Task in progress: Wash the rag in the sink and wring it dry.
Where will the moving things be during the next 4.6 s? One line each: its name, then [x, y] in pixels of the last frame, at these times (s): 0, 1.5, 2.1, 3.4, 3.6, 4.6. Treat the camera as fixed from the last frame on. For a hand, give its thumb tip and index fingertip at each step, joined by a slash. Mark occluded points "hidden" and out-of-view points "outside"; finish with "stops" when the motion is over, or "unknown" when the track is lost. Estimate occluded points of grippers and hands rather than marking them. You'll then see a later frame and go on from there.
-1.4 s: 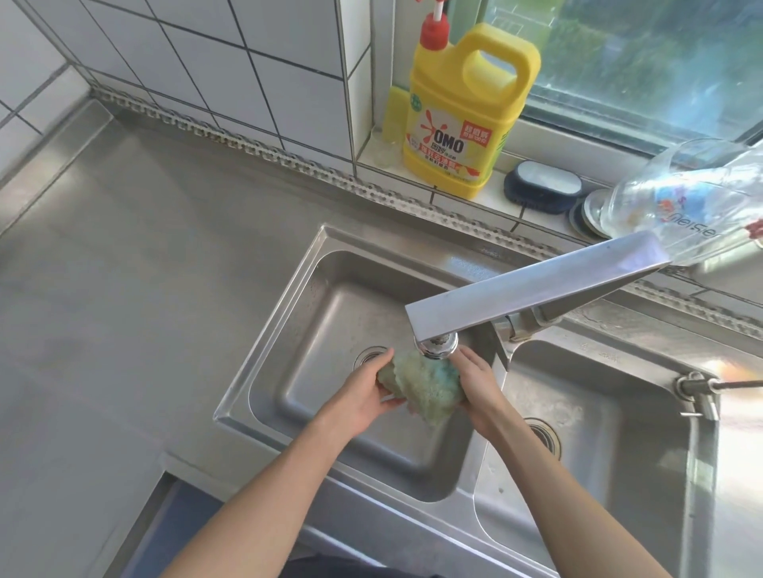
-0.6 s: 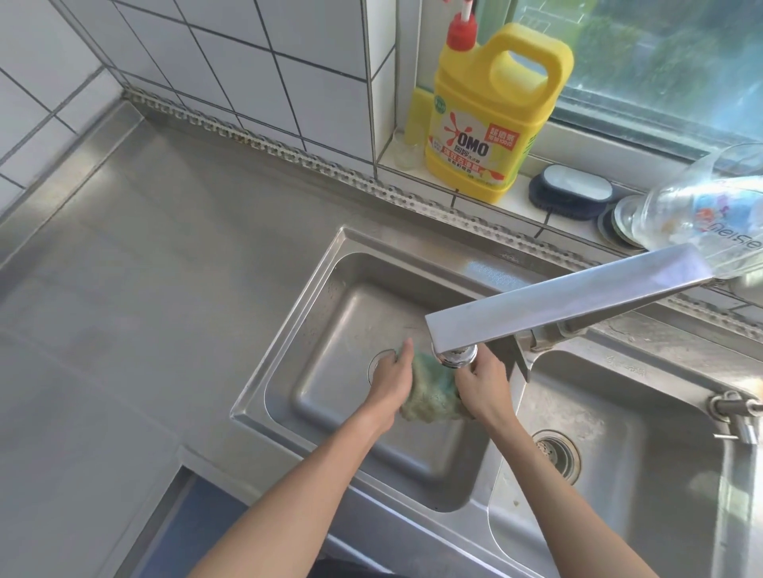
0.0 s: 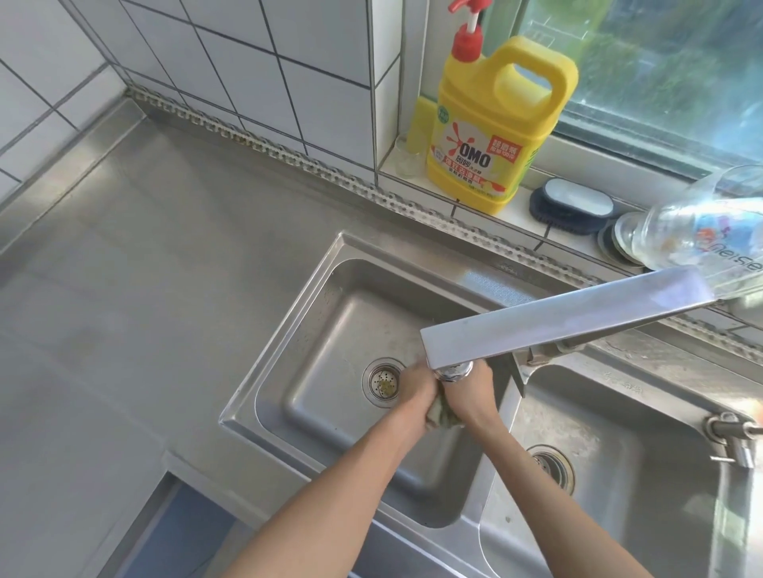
green and pink rag: [440, 410] [428, 413] [428, 407] [422, 388] [418, 384] [441, 409]
left hand: [444, 355]/[447, 383] [426, 349]/[436, 373] [431, 345]/[438, 350] [419, 349]/[429, 348] [404, 349]/[416, 349] [440, 358]/[443, 366]
right hand: [440, 364]/[442, 373] [430, 371]/[430, 385] [439, 366]/[436, 377] [440, 352]/[420, 362] [434, 352]/[410, 360] [447, 355]/[448, 357]

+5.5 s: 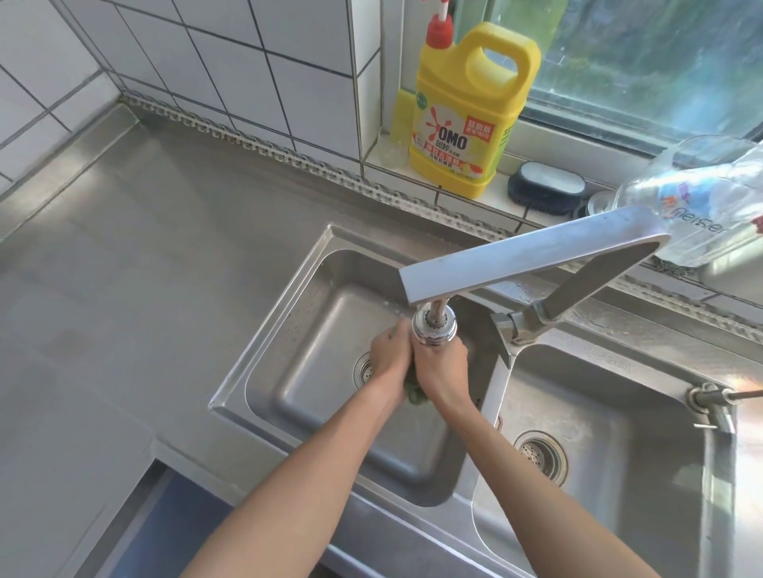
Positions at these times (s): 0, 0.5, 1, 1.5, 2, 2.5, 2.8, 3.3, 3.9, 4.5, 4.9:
green and pink rag: [414, 386] [431, 394] [431, 389] [420, 393] [428, 390] [413, 390] [425, 375] [421, 378] [419, 375] [431, 381] [438, 385]
left hand: [413, 326]/[422, 343] [420, 336]/[429, 352] [432, 340]/[435, 354] [417, 331]/[424, 348] [430, 339]/[436, 354] [416, 327]/[424, 344] [411, 365]/[408, 353] [431, 343]/[437, 337] [416, 325]/[409, 340] [425, 330]/[430, 342] [433, 340]/[439, 350]
right hand: [414, 335]/[416, 351] [424, 336]/[425, 345] [435, 334]/[436, 339] [417, 338]/[420, 355] [434, 330]/[436, 334] [413, 341]/[418, 361] [419, 339]/[430, 352] [437, 330]/[425, 348] [431, 337]/[429, 346] [431, 338]/[432, 346] [438, 335]/[437, 344]

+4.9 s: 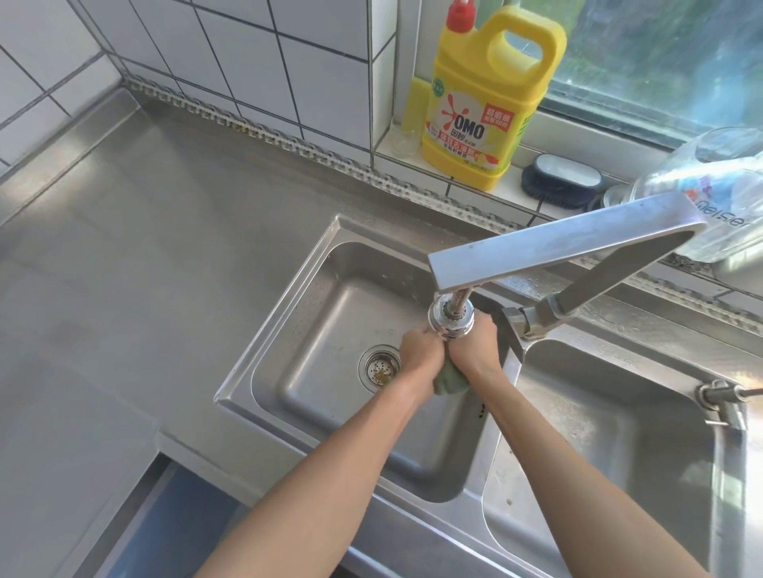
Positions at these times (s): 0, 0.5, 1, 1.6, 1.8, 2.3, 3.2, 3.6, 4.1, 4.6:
green and pink rag: [449, 379] [435, 373] [445, 375] [437, 368] [440, 371] [433, 353] [449, 376] [444, 370] [432, 373] [443, 373]
left hand: [444, 333]/[450, 344] [434, 316]/[443, 325] [445, 327]/[452, 334] [414, 340]/[410, 345] [424, 386]/[436, 331] [441, 319]/[449, 313] [445, 336]/[451, 339] [442, 333]/[448, 335] [431, 314]/[442, 325] [440, 336]/[450, 345]
right hand: [450, 328]/[449, 337] [432, 328]/[434, 338] [449, 325]/[450, 340] [430, 333]/[441, 347] [411, 347]/[414, 344] [456, 311]/[429, 336] [444, 320]/[453, 337] [439, 322]/[447, 332] [430, 329]/[432, 339] [446, 326]/[451, 337]

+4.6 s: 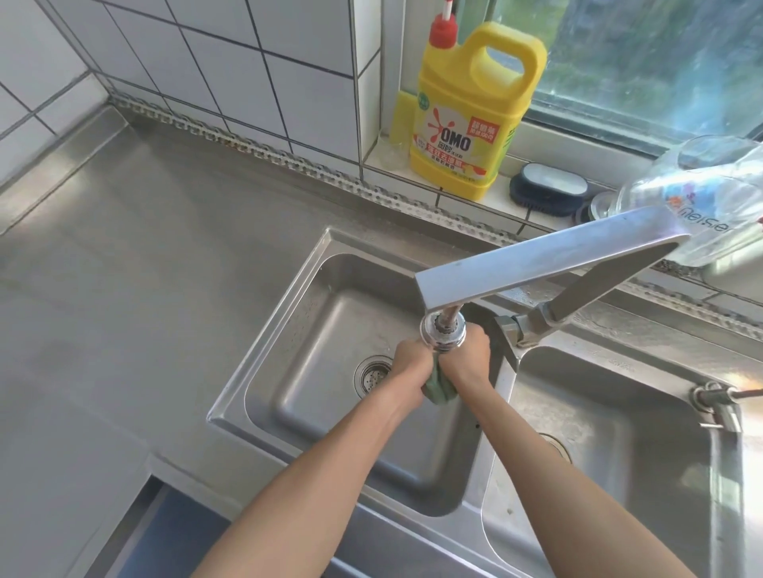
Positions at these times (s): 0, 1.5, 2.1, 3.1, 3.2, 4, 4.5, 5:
green and pink rag: [438, 385] [443, 361] [413, 381] [366, 385] [369, 380] [356, 365] [359, 383] [372, 361]
left hand: [434, 348]/[444, 357] [443, 339]/[445, 348] [423, 353]/[426, 374] [360, 373]/[373, 400] [358, 370]/[351, 365] [382, 305]/[367, 332] [369, 339]/[369, 353] [350, 298]/[380, 333]
right hand: [440, 338]/[445, 348] [474, 344]/[455, 368] [519, 355]/[531, 370] [346, 369]/[340, 384] [350, 371]/[342, 383] [339, 389]/[343, 396] [362, 385]/[368, 392] [351, 388]/[371, 391]

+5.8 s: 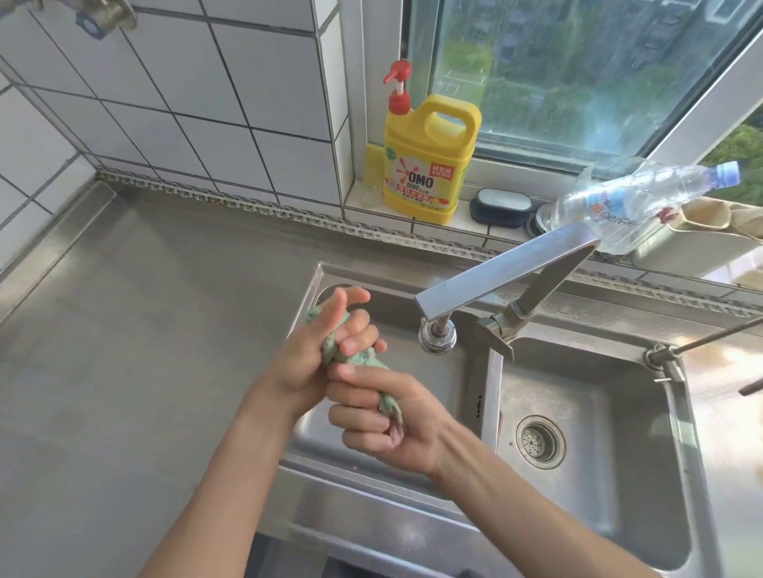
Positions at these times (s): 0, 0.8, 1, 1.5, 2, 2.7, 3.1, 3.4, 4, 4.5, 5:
green and pink rag: [361, 361] [367, 390] [366, 394] [376, 371] [355, 394] [366, 386] [379, 387] [388, 387] [393, 374] [386, 392] [377, 392]
left hand: [351, 296]/[373, 304] [375, 343]/[374, 365] [369, 350]/[370, 371] [394, 314]/[399, 355] [344, 295]/[380, 306] [366, 324]/[369, 343] [375, 339]/[375, 356] [395, 329]/[394, 351] [403, 368]/[402, 369] [396, 360]/[393, 355] [369, 365]/[384, 361]
right hand: [333, 376]/[358, 384] [379, 399]/[379, 389] [379, 403]/[377, 396] [368, 386]/[389, 360] [358, 370]/[328, 402] [354, 400]/[368, 415] [371, 400]/[381, 406] [376, 398]/[389, 408] [395, 397]/[401, 417] [417, 367]/[404, 366] [424, 343]/[395, 358]

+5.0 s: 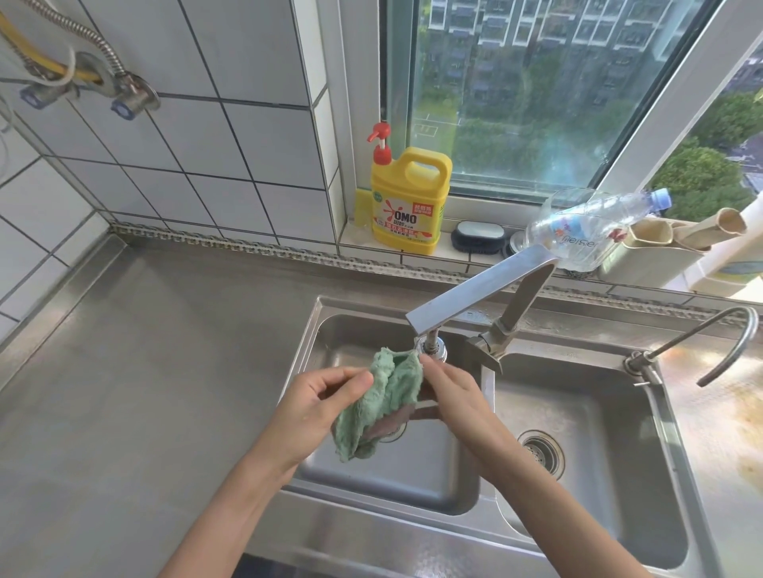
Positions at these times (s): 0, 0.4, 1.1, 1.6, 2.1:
green and pink rag: [378, 402] [374, 382] [407, 354] [426, 356] [414, 330]
left hand: [370, 376]/[382, 373] [318, 344]/[331, 351] [346, 378]/[340, 367] [348, 392]/[332, 382] [342, 314]/[343, 301]
right hand: [416, 356]/[393, 372] [436, 371]/[429, 377] [479, 320]/[462, 323] [505, 340]/[467, 309] [518, 336]/[509, 342]

